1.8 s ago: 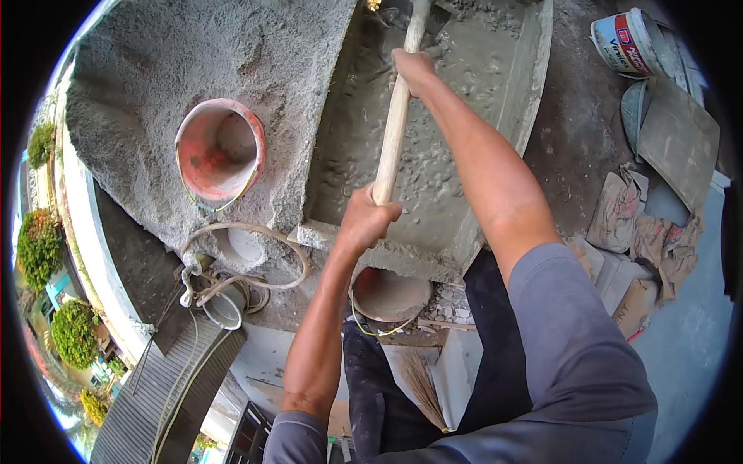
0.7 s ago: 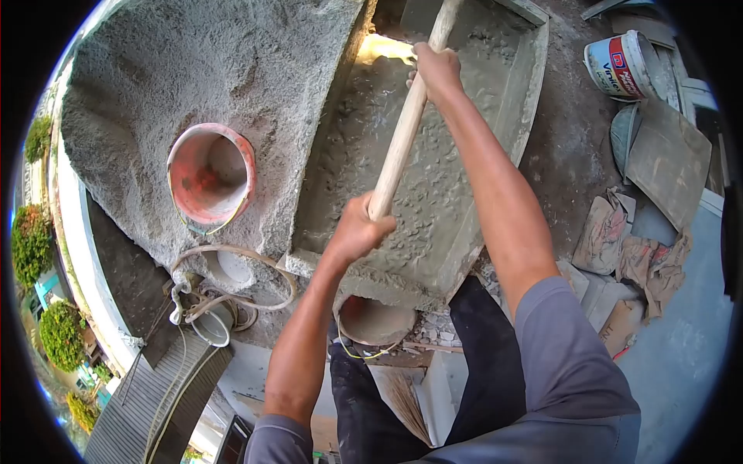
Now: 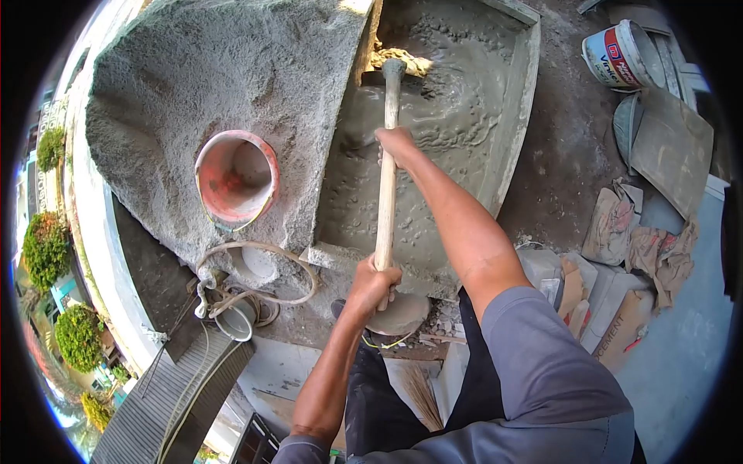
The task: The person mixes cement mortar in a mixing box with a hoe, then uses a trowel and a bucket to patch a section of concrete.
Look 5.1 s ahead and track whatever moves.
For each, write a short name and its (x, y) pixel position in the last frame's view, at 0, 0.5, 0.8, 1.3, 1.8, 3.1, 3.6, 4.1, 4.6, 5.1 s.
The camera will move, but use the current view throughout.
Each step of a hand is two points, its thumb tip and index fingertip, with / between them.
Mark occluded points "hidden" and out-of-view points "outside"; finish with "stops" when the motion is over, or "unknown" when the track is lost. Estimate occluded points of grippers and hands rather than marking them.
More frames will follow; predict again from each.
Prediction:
hoe with wooden handle: (388, 168) (394, 248) (445, 214) (489, 122) (469, 220) (451, 172) (413, 264) (499, 121) (495, 159) (468, 208)
left hand: (398, 274)/(393, 268) (414, 362)/(411, 358) (440, 365)/(435, 359) (502, 213)/(497, 211) (460, 324)/(453, 317) (475, 270)/(469, 267) (389, 401)/(386, 388) (493, 211)/(487, 204) (502, 254)/(497, 251) (468, 309)/(460, 301)
right hand: (378, 132)/(378, 137) (382, 217)/(388, 220) (430, 221)/(435, 219) (466, 83)/(470, 87) (459, 181)/(462, 185) (434, 138)/(436, 142) (398, 268)/(403, 270) (495, 80)/(497, 87) (480, 123)/(481, 127) (456, 173)/(457, 177)

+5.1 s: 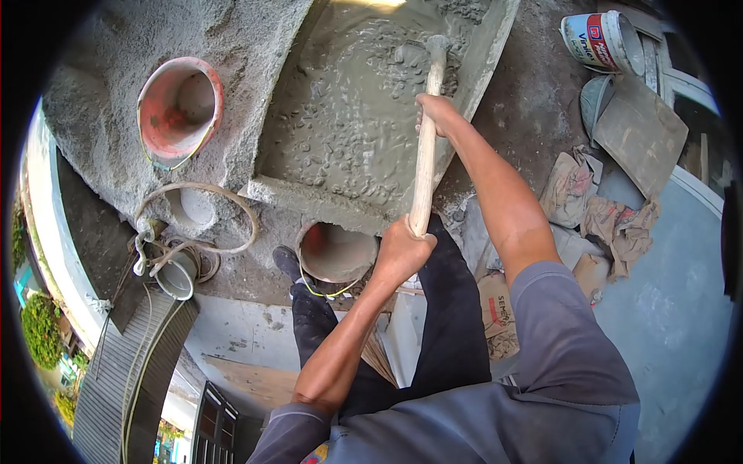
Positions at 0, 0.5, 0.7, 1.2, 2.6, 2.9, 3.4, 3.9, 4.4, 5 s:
hoe with wooden handle: (427, 133) (376, 211) (342, 240) (469, 75) (421, 65) (378, 153) (400, 194) (429, 213) (377, 363) (315, 352)
left hand: (428, 238)/(417, 231) (370, 336)/(362, 324) (329, 381)/(323, 370) (471, 149)/(462, 143) (423, 193)/(402, 178) (409, 255)/(394, 246) (463, 306)/(436, 296) (498, 353)/(472, 324) outside (301, 421)/(300, 414)
right hand: (414, 102)/(416, 107) (366, 165)/(367, 172) (337, 199)/(342, 204) (458, 16)/(453, 24) (398, 22)/(404, 29) (359, 103)/(362, 107) (363, 147)/(368, 148) (378, 145)/(392, 143) (359, 257)/(367, 258) (311, 332)/(316, 328)

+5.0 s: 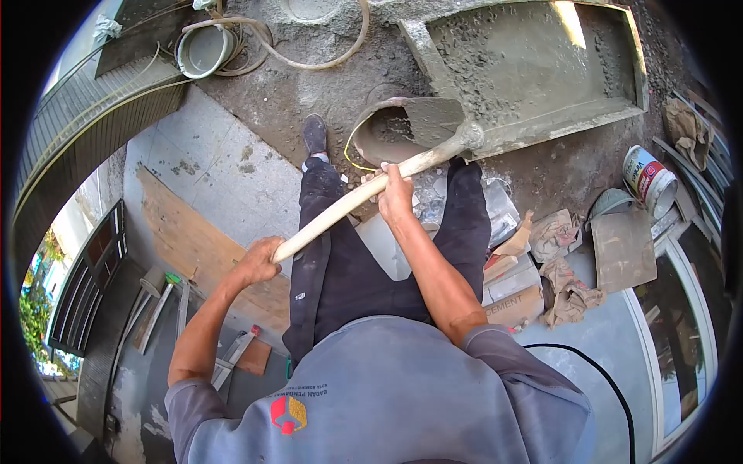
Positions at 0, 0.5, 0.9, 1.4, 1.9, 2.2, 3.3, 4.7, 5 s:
hoe with wooden handle: (374, 186) (571, 94) (543, 87) (542, 108) (593, 132) (570, 180) (564, 118) (588, 159) (494, 200)
left hand: (277, 265)/(283, 254) (527, 166)/(517, 147) (548, 143)/(529, 135) (571, 168)/(551, 165) (628, 203)/(609, 193) (595, 304)/(568, 278) (496, 201)/(485, 182) (616, 263)/(591, 244) (448, 342)/(434, 309)
right hand: (387, 164)/(390, 166) (574, 63)/(572, 69) (536, 54)/(532, 58) (521, 74)/(520, 78) (562, 84)/(566, 89) (544, 118)/(546, 123) (572, 86)/(569, 92) (563, 102)/(563, 104) (495, 142)/(496, 147)

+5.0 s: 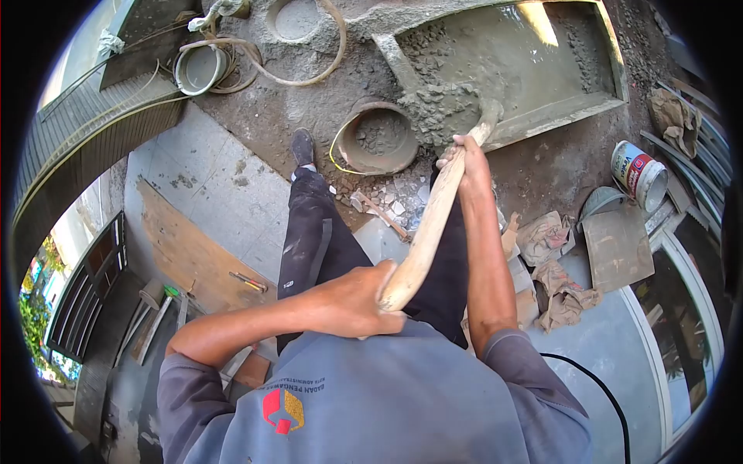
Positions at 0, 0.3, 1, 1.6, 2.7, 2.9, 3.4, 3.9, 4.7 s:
hoe with wooden handle: (447, 186) (353, 181) (546, 108) (497, 120) (454, 189) (368, 186) (396, 173) (526, 62) (521, 115)
left hand: (398, 318)/(387, 287) (268, 255)/(272, 243) (515, 162)/(502, 151) (507, 182)/(491, 177) (406, 313)/(395, 279) (278, 271)/(283, 249) (286, 259)/(290, 242) (505, 113)/(492, 101) (552, 169)/(531, 161)
right hand: (456, 137)/(457, 142) (366, 159)/(368, 163) (553, 79)/(551, 83) (484, 90)/(480, 95) (464, 138)/(466, 143) (394, 157)/(395, 160) (410, 151)/(409, 155) (526, 39)/(526, 44) (497, 82)/(499, 85)

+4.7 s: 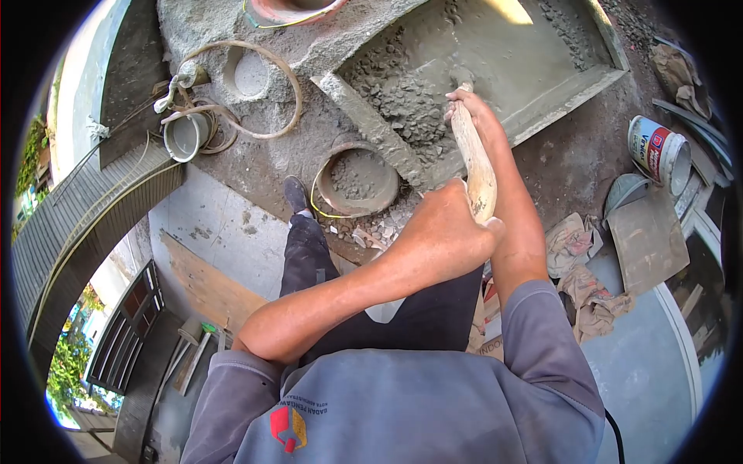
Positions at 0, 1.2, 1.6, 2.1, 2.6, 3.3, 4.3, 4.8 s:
hoe with wooden handle: (468, 137) (318, 252) (399, 193) (494, 203) (483, 138) (456, 109) (461, 96) (461, 96)
left hand: (488, 226)/(464, 214) (254, 333)/(254, 314) (383, 364)/(372, 331) (289, 244)/(279, 237) (315, 231)/(308, 228) (240, 272)/(235, 270) (199, 316)/(202, 317) (178, 315)/(180, 318)
right hand: (448, 95)/(454, 96) (330, 226)/(332, 226) (391, 134)/(400, 141) (461, 175)/(467, 178) (473, 89)/(475, 94) (441, 90)/(450, 97) (304, 242)/(310, 246) (300, 215)/(310, 216)

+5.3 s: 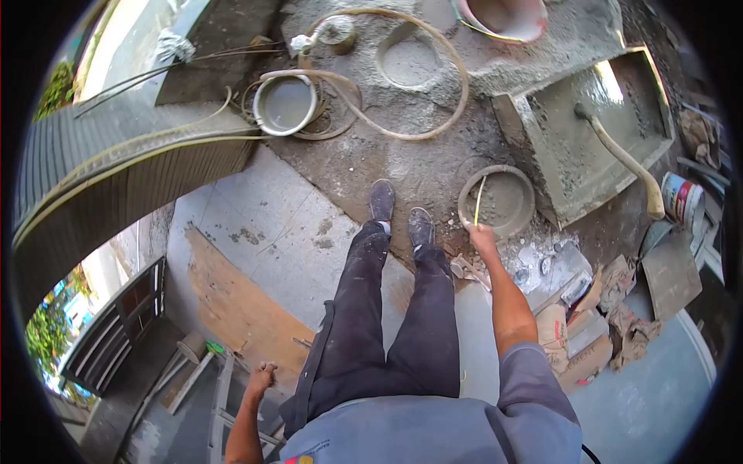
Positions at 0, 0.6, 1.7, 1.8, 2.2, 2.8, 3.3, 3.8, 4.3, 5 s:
cement-coated bucket with yellow handle: (497, 202) (460, 214) (208, 272) (199, 272) (170, 265) (139, 254) (127, 237) (112, 189) (106, 145) (112, 93)
left hand: (273, 363)/(275, 368) (311, 427)/(316, 429) (210, 415)/(213, 417) (206, 413)/(209, 415) (152, 356)/(155, 355) (101, 277)/(104, 278) (85, 254)/(87, 255) (62, 195)/(63, 196) (63, 175)/(63, 177) (67, 113)/(68, 114)
right hand: (467, 225)/(473, 233) (463, 238)/(470, 248) (168, 295)/(168, 300) (160, 293)/(160, 297) (139, 286)/(140, 289) (112, 272)/(113, 275) (103, 245)/(102, 248) (92, 195)/(91, 199) (87, 150)/(86, 153) (98, 92)/(97, 94)

